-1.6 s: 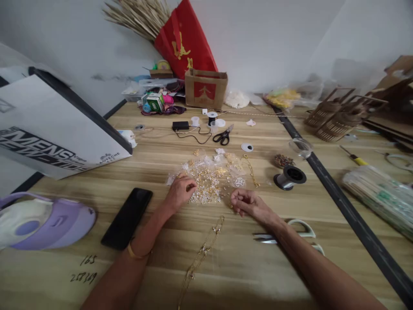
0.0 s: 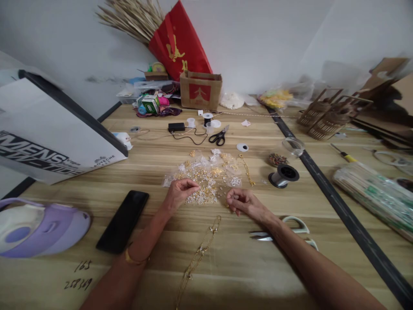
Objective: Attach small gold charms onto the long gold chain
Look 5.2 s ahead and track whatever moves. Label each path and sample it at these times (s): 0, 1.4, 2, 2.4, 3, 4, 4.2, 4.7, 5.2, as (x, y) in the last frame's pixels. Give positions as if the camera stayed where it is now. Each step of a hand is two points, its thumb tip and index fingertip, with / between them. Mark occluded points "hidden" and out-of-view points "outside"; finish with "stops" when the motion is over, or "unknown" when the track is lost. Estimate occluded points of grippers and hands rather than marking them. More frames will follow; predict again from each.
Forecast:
small gold charm: (199, 187) (220, 204) (221, 205) (220, 206) (216, 207) (216, 207) (216, 208) (216, 209) (216, 206)
left hand: (200, 189)/(198, 188) (221, 205)/(218, 203) (220, 206)/(219, 203) (220, 206)/(219, 204) (215, 205)/(214, 205) (217, 209)/(215, 207) (217, 210)/(215, 207) (218, 211)/(217, 210) (216, 207)/(215, 205)
right hand: (227, 201)/(229, 204) (227, 208)/(227, 210) (227, 208)/(227, 211) (227, 209)/(227, 211) (234, 189)/(228, 199) (216, 215)/(216, 206) (217, 214)/(218, 210) (216, 214)/(218, 209) (216, 211)/(219, 213)

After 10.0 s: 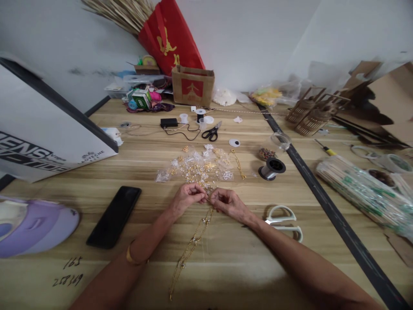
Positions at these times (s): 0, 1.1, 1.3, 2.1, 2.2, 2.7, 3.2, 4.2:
right hand: (210, 201)/(212, 204) (210, 203)/(210, 203) (210, 203)/(209, 204) (212, 199)/(213, 201) (212, 199)/(213, 201) (212, 198)/(213, 199) (211, 199)/(213, 200) (210, 200)/(213, 195)

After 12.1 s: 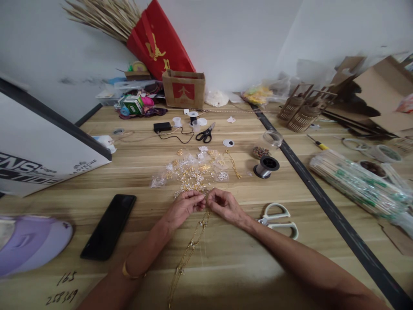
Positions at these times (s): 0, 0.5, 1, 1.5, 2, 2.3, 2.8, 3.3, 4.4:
left hand: (205, 198)/(205, 198) (206, 199)/(205, 199) (206, 199)/(205, 199) (208, 199)/(206, 199) (208, 199)/(207, 201) stops

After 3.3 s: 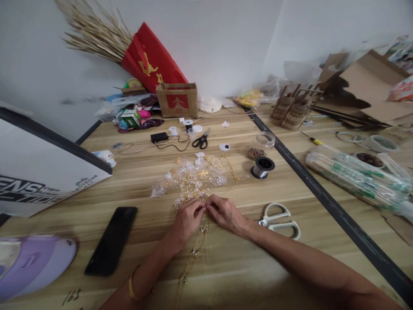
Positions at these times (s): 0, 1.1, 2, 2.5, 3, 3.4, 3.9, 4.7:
left hand: (206, 209)/(208, 211) (204, 208)/(206, 209) (204, 207)/(204, 208) (201, 205)/(202, 205) (203, 205)/(204, 204) (205, 206)/(204, 205) (206, 206)/(204, 203) (205, 205)/(204, 207)
right hand: (208, 207)/(208, 210) (207, 205)/(205, 206) (210, 199)/(209, 202) (207, 203)/(206, 203) (207, 206)/(206, 207) stops

